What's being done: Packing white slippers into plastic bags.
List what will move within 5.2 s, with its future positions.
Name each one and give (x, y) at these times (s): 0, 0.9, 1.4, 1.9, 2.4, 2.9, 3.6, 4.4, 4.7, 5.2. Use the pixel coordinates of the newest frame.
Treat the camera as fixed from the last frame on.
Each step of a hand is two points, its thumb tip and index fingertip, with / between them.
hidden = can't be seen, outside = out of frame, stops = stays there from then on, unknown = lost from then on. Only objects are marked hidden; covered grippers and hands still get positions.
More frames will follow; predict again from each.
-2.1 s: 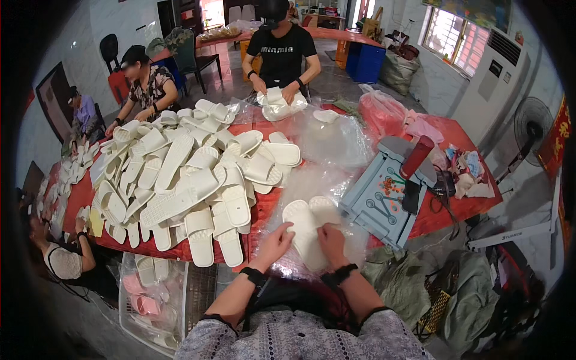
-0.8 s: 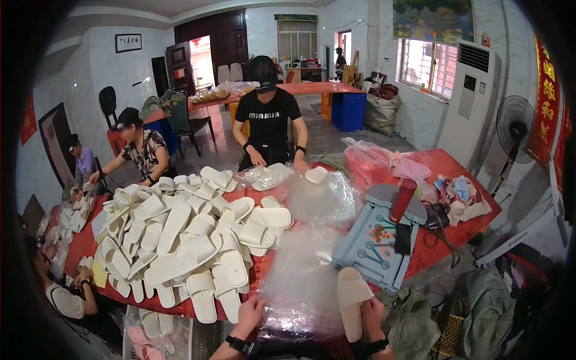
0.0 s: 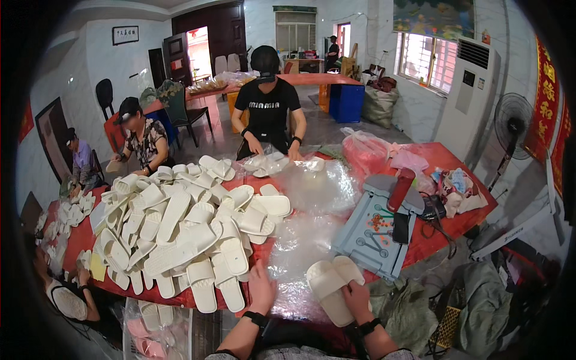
white slipper: (329, 292) (329, 320) (321, 329) (332, 314) (302, 265) (283, 267) (283, 267) (284, 292) (290, 305) (160, 324)
white slipper: (352, 281) (340, 299) (335, 305) (354, 295) (327, 259) (310, 265) (310, 265) (311, 289) (320, 299) (183, 314)
clear plastic bag: (304, 265) (303, 269) (308, 268) (302, 267) (305, 268) (300, 277) (300, 284) (297, 293) (305, 302) (173, 325)
left hand: (274, 278)/(265, 265) (306, 291)/(307, 280) (306, 283)/(307, 272) (314, 294)/(319, 280) (322, 311)/(333, 295) (283, 306)/(266, 286) (264, 310)/(262, 296) (282, 301)/(287, 298) (301, 309)/(305, 307) (181, 338)/(179, 325)
right hand: (343, 286)/(349, 289) (350, 311)/(348, 307) (336, 318)/(343, 315) (346, 306)/(353, 305) (318, 270)/(321, 268) (345, 297)/(343, 303) (348, 297)/(341, 290) (346, 295)/(342, 296) (355, 305)/(348, 302) (322, 291)/(315, 290)

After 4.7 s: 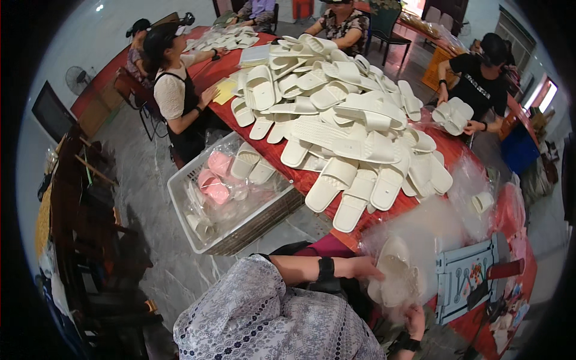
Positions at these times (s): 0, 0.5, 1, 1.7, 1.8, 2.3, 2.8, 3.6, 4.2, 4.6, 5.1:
white slipper: (387, 268) (277, 191) (178, 192) (201, 216) (194, 216) stops
white slipper: (407, 286) (311, 200) (191, 203) (207, 200) stops
clear plastic bag: (396, 277) (289, 203) (190, 203) (210, 211) (202, 210) stops
white slipper: hidden hidden hidden (374, 114) (374, 114) (374, 114) (366, 113) (360, 131) (400, 108) (464, 209) (409, 246)
white slipper: hidden hidden hidden hidden hidden hidden hidden (408, 165) (409, 155) (431, 206) (398, 272)
left hand: (383, 277)/(382, 277) (275, 214)/(281, 199) (182, 209)/(176, 207) (223, 224)/(220, 218) (219, 229)/(217, 221) (247, 197)/(242, 192) (373, 141)/(365, 124) (390, 137)/(387, 138) (398, 111)/(402, 122) (451, 225)/(455, 233) (340, 213)/(337, 174)
right hand: (405, 311)/(405, 304) (411, 279)/(405, 273) (409, 274)/(406, 271) (406, 288)/(409, 284) (405, 285)/(412, 280) (399, 287)/(410, 280) (396, 282)/(402, 275) (394, 281)/(401, 278) (393, 284)/(407, 274) (404, 274)/(435, 254) (418, 261)/(423, 259)

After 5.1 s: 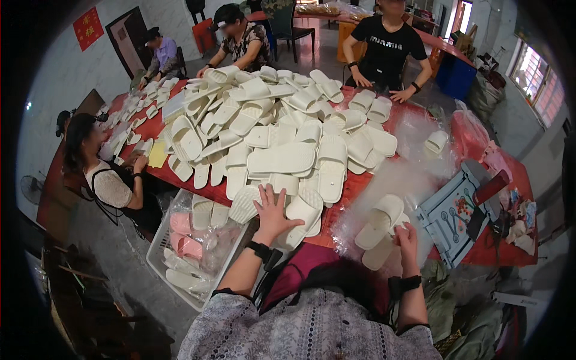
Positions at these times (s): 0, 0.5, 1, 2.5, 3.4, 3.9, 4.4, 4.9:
white slipper: (379, 222) (379, 222) (379, 222) (379, 222) (379, 222) (381, 222) (414, 224) (411, 246)
white slipper: (301, 219) (301, 219) (301, 219) (314, 205) (336, 213) stops
white slipper: (281, 158) (281, 158) (281, 158) (280, 164) (304, 130) (339, 134) (350, 156) (350, 156)
left hand: (302, 221)/(283, 189) (273, 222)/(279, 187) (251, 197)/(252, 179) (261, 188)/(270, 167) (297, 158)/(288, 123) (301, 142)/(294, 121) (286, 161)/(275, 141) (263, 181)/(262, 176)
right hand: (399, 228)/(403, 223) (389, 238)/(398, 227) (388, 237)/(396, 226) (341, 198)/(339, 195) (383, 181)/(389, 173) (380, 228)/(398, 219) (418, 230)/(423, 223) (418, 250)/(426, 241)

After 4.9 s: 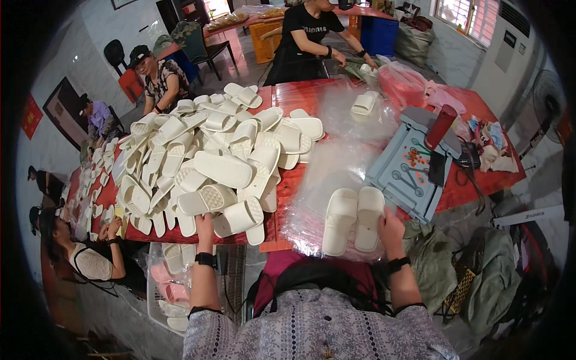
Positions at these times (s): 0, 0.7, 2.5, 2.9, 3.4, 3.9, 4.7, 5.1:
white slipper: (368, 218) (368, 216) (395, 219) (404, 229) (395, 230) (393, 231) (397, 233) (392, 221)
white slipper: (339, 221) (338, 221) (371, 234) (378, 245) (370, 246) (368, 248) (372, 245) (367, 241)
clear plastic bag: (331, 198) (331, 198) (329, 199) (337, 199) (332, 198) (332, 198) (334, 199) (317, 209)
white slipper: (207, 200) (209, 202) (216, 220) stops
left hand: (207, 209)/(205, 204) (224, 206)/(221, 206) (317, 208)/(310, 196) (324, 209)/(319, 196) (322, 202)/(318, 199) (329, 197)/(324, 195) (310, 199)/(308, 202) (261, 232)/(268, 234)
right hand: (381, 218)/(386, 206) (352, 217)/(362, 216) (392, 228)/(390, 237) (396, 241)/(395, 245) (389, 242)/(388, 245) (388, 243)/(387, 245) (390, 241)/(389, 245) (386, 237)/(385, 241)

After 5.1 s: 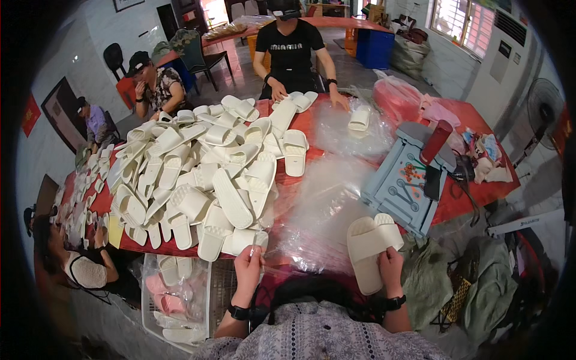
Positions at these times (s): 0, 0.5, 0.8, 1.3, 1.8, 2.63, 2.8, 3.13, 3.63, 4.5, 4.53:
white slipper: (389, 236) (387, 232) (394, 235) (365, 243) (373, 234) (342, 211) (343, 209) (345, 210) (338, 219) (150, 281) (143, 289)
white slipper: (364, 256) (362, 254) (369, 255) (355, 272) (345, 252) (317, 210) (317, 211) (320, 211) (311, 218) (134, 289) (130, 299)
clear plastic bag: (315, 225) (327, 216) (325, 215) (335, 212) (332, 213) (332, 224) (330, 223) (330, 223) (325, 228) (142, 294) (138, 301)
left hand: (260, 247)/(267, 249) (307, 255)/(299, 226) (321, 270)/(328, 239) (333, 227)/(333, 217) (349, 238)/(357, 227) (308, 243)/(291, 231) (317, 244)/(302, 235) (321, 243)/(313, 240) (326, 240)/(316, 235) (164, 302)/(140, 302) (157, 310)/(135, 314)
right hand: (383, 251)/(382, 255) (380, 249)/(382, 250) (386, 251)/(388, 254) (370, 261)/(368, 259) (353, 240)/(358, 240) (380, 239)/(375, 240) (370, 229)/(373, 226) (357, 239)/(371, 223) (346, 254)/(342, 247) (339, 231)/(336, 224) (338, 231)/(336, 224)

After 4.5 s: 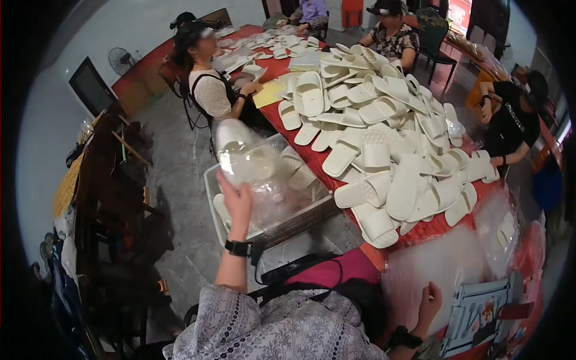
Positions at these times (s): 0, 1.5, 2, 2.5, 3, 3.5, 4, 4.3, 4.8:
clear plastic bag: (252, 171) (243, 211) stops
white slipper: hidden (409, 168) (409, 168) (409, 168) (409, 158) (401, 137) (523, 205) (505, 262) (451, 310)
white slipper: (364, 191) (364, 191) (364, 191) (371, 189) (373, 174) (364, 160) (435, 197) (461, 277) (441, 282)
left hand: (247, 188)/(224, 169) (253, 204)/(241, 184) (372, 229)/(372, 200) (358, 199)/(350, 166) (359, 162)/(349, 142) (356, 128)/(362, 119) (428, 154)/(441, 160) (467, 240)/(473, 251) (427, 292)/(436, 273)
right hand: (426, 289)/(430, 284) (411, 293)/(416, 290) (408, 290)/(413, 287) (409, 289)/(414, 288) (409, 290)/(413, 288) (409, 289)/(413, 288) (419, 290)/(423, 285) (435, 290)/(434, 280) (444, 311)/(439, 301)

